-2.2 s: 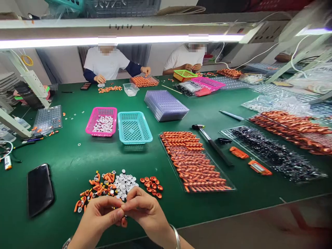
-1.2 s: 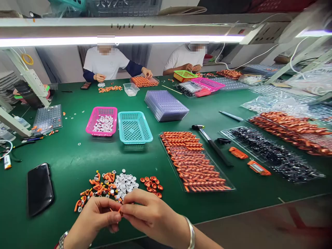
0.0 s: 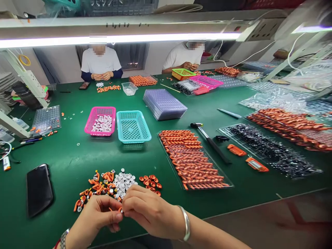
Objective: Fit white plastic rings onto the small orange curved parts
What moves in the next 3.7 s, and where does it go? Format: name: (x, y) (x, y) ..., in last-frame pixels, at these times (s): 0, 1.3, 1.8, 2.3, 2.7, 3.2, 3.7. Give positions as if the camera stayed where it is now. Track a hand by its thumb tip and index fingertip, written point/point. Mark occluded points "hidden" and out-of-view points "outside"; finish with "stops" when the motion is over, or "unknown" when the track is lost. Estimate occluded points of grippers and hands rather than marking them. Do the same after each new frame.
left hand: (125, 215)/(124, 212) (121, 209)/(125, 205) (118, 209)/(125, 204) (121, 210)/(122, 210) (122, 210)/(124, 215) (122, 211)/(124, 218) (121, 210)/(125, 218)
right hand: (126, 211)/(125, 218) (125, 211)/(122, 210) (125, 207)/(121, 205) (126, 211)/(121, 209) (126, 210)/(121, 208) (127, 211)/(122, 209) (129, 213)/(119, 210)

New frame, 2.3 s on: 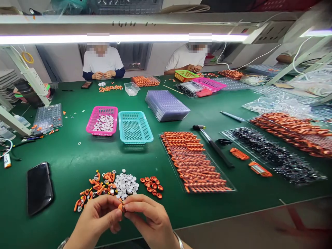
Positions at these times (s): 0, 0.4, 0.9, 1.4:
left hand: (123, 212)/(123, 212) (123, 211)/(125, 216) (123, 212)/(126, 219) (123, 212)/(126, 219)

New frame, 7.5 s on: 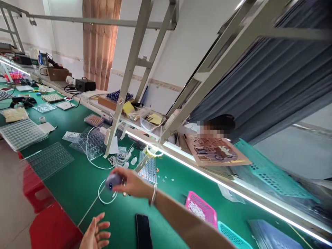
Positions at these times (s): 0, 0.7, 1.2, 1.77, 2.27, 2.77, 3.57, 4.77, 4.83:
round lavender earbud charging case: (113, 181) (105, 211) (97, 219) (95, 222) (91, 221) (109, 226) (117, 230) (110, 239) (111, 239)
white charging cable: (105, 194) (105, 194) (105, 194) (111, 190) (114, 188) (122, 201) (134, 218) (145, 212) (147, 214)
left hand: (102, 215)/(106, 215) (98, 213)/(99, 209) (101, 222)/(95, 217) (95, 225)/(90, 216) (90, 223)/(87, 213) (106, 230)/(103, 212) (115, 233)/(111, 218) (107, 227)/(118, 223) (108, 228)/(118, 223)
right hand: (112, 189)/(113, 173) (109, 213)/(105, 206) (118, 185)/(118, 184) (117, 180)/(117, 179) (107, 195)/(105, 193) outside outside outside/(119, 247) outside/(119, 248)

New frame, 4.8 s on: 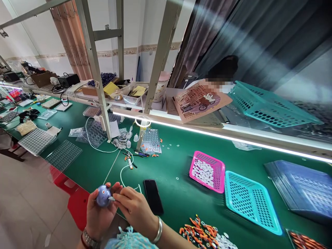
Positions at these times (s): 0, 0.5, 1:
right hand: (114, 199)/(111, 200) (115, 200)/(116, 205) (117, 192)/(115, 194)

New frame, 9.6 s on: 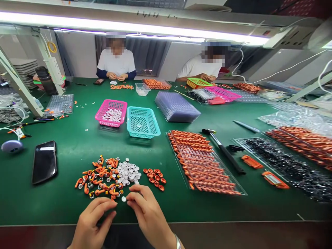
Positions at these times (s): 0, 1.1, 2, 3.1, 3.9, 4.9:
small orange curved part: hidden (124, 220) (120, 216) (130, 226) (155, 212) (145, 218)
white plastic ring: (124, 199) (118, 217) (119, 213) (128, 220) (153, 211) (143, 217)
left hand: (112, 213)/(118, 207) (114, 221)/(118, 223) (112, 216)/(116, 219) (117, 215)/(121, 225) (131, 176)/(133, 180) (131, 182)/(133, 187)
right hand: (133, 199)/(126, 202) (123, 218)/(122, 226) (121, 209)/(122, 219) (129, 220)/(131, 227) (155, 206)/(154, 213) (145, 212)/(146, 220)

